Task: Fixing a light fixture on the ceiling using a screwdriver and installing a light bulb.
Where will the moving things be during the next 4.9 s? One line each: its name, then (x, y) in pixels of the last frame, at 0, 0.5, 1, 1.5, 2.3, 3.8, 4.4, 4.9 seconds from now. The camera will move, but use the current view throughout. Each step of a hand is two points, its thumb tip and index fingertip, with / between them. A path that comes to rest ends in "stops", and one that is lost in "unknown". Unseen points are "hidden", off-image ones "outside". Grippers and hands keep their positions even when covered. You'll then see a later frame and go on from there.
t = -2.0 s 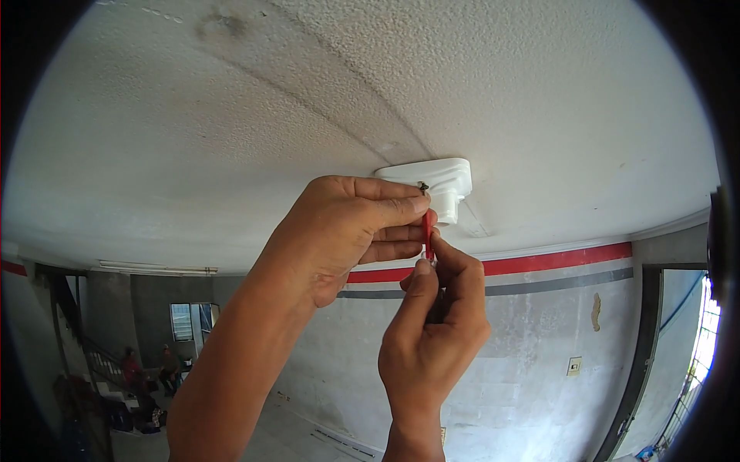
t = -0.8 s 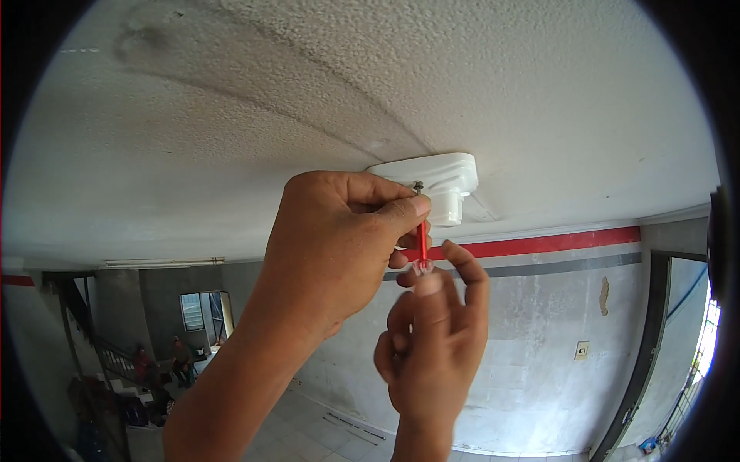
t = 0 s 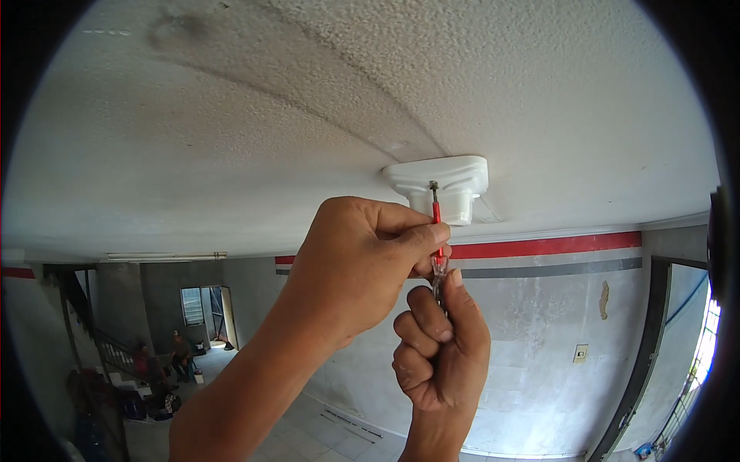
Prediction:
red tester screwdriver with clear handle: (439, 259) (435, 258) (430, 257) (438, 258) (445, 256) (436, 235) (437, 224) (441, 221)
left hand: (445, 232)/(444, 239) (439, 234)/(442, 245) (438, 226)/(439, 237) (441, 222)/(447, 243) (447, 217)/(453, 236) (402, 176)/(430, 215) (399, 174)/(430, 214) (398, 165)/(431, 219)
right hand: (460, 272)/(429, 275) (445, 272)/(416, 282) (443, 273)/(427, 270) (433, 277)/(425, 271) (463, 269)/(433, 280) (442, 254)/(420, 262) (446, 240)/(429, 254) (453, 233)/(437, 247)

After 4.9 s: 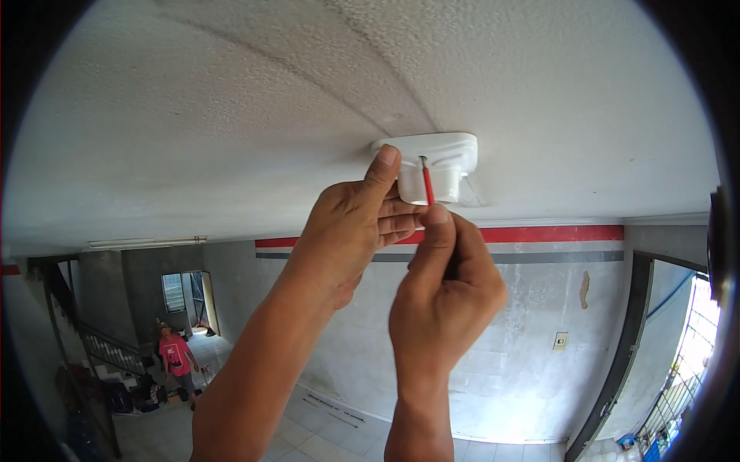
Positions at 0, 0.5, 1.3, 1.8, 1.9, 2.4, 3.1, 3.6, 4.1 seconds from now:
red tester screwdriver with clear handle: (430, 200) (419, 203) (414, 192) (411, 225) (406, 248) (414, 219) (385, 199) (384, 197) (399, 213)
small dark screw: (422, 158) (413, 152) (409, 149) (390, 141) hidden hidden hidden hidden hidden
left hand: (387, 142)/(418, 198) (384, 140)/(409, 197) (386, 132)/(414, 191) (370, 135)/(394, 190) (349, 128)/(390, 179) (294, 105)/(354, 147) (296, 122)/(340, 138) (273, 111)/(345, 134) (276, 112)/(344, 132)
right hand: (442, 211)/(425, 226) (427, 216)/(412, 212) (433, 203)/(400, 205) (444, 223)/(398, 229) (434, 256)/(392, 258) (409, 234)/(426, 206) (371, 230)/(406, 194) (371, 227)/(401, 189) (412, 217)/(385, 196)

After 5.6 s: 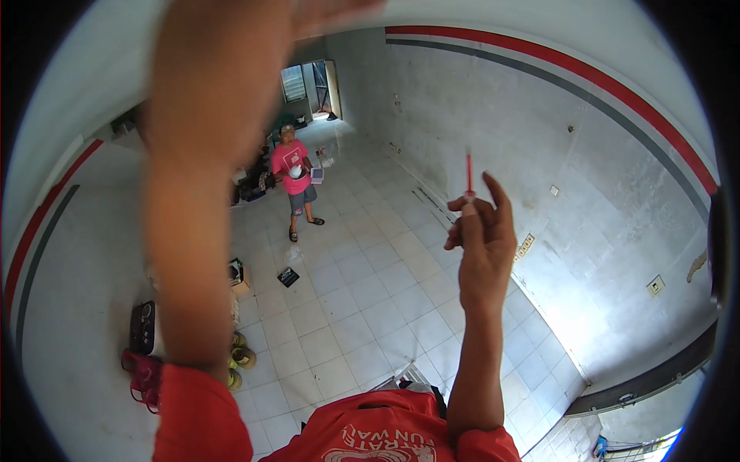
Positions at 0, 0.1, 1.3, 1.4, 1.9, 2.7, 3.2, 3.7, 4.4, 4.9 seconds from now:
red tester screwdriver with clear handle: (469, 192) (449, 191) (324, 255) (322, 257) (335, 336) (309, 410) (356, 364) (470, 311) (458, 300) (447, 289)
large white LED bulb: (295, 172) (295, 172) (295, 172) (295, 172) (295, 172) (295, 172) (295, 172) (295, 172) (507, 322) (474, 316)
small white bulb base cap: hidden hidden hidden hidden hidden hidden hidden hidden (478, 359) (431, 326)
right hand: (476, 207)/(480, 180) (451, 215)/(454, 200) (392, 243)/(437, 218) (398, 249)/(441, 226) (445, 336)/(444, 335) (453, 400)/(461, 398) (484, 348)/(481, 351) (519, 320)/(514, 339) (521, 343)/(522, 338) (497, 326)/(493, 319)

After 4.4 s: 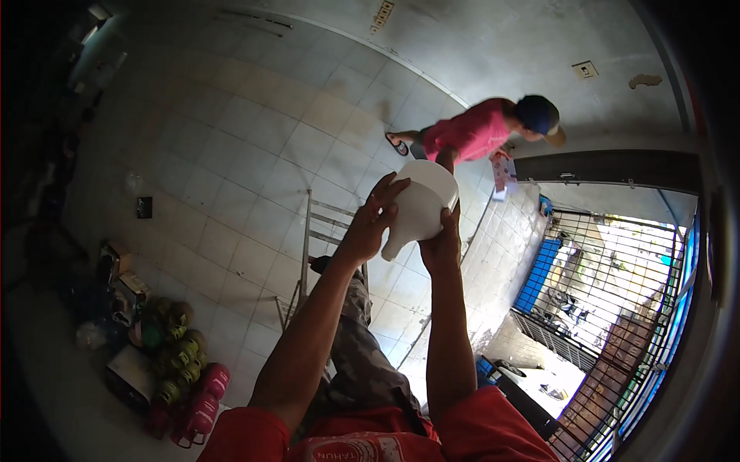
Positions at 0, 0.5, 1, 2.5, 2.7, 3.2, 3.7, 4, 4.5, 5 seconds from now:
red tester screwdriver with clear handle: (309, 186) (270, 219) (186, 319) (240, 433) (198, 416) (147, 406) hidden hidden hidden hidden
large white LED bulb: (421, 202) (354, 261) (319, 242) (347, 411) (348, 427) (269, 312) (112, 141) hidden hidden hidden
small white bulb base cap: (390, 252) (287, 284) (209, 262) (261, 437) (231, 424) (176, 413) hidden hidden hidden hidden
left hand: (398, 206)/(404, 183) (310, 237)/(334, 198) (221, 305)/(196, 253) (265, 447)/(263, 429) (235, 429)/(237, 421) (181, 430)/(182, 393) unknown
right hand: (452, 211)/(446, 187) (410, 259)/(390, 203) (401, 246)/(351, 200) outside/(295, 421) outside/(299, 420) outside/(215, 342) unknown

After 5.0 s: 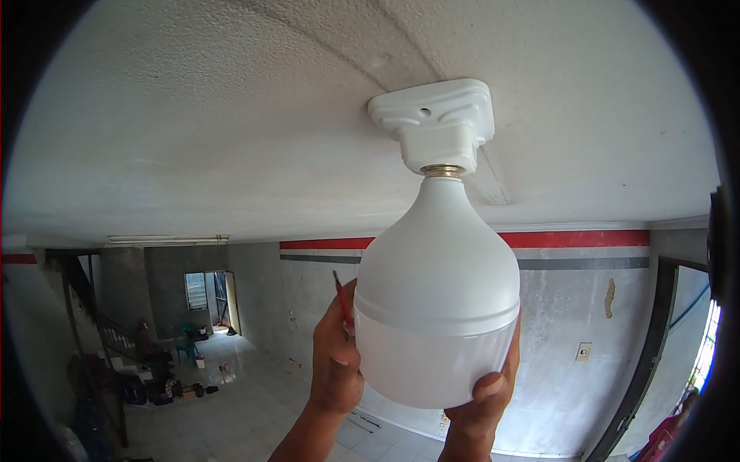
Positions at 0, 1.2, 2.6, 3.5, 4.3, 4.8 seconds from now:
red tester screwdriver with clear handle: (346, 310) hidden (351, 383) (331, 403) (349, 393) (356, 406)
large white LED bulb: (437, 298) (443, 298) (462, 294) (443, 302) (456, 300) (459, 298)
small white bulb base cap: hidden (346, 341) (360, 344) (339, 357) (353, 349) (358, 354)
left hand: (332, 354)/(372, 282) (422, 419)/(367, 302) (440, 391)/(375, 288) (427, 398)/(353, 306) (439, 392)/(367, 283) (437, 392)/(365, 287)
right hand: (489, 378)/(491, 284) (530, 353)/(489, 315) (539, 362)/(477, 324) (454, 407)/(492, 330) (527, 380)/(486, 330) (519, 371)/(467, 320)

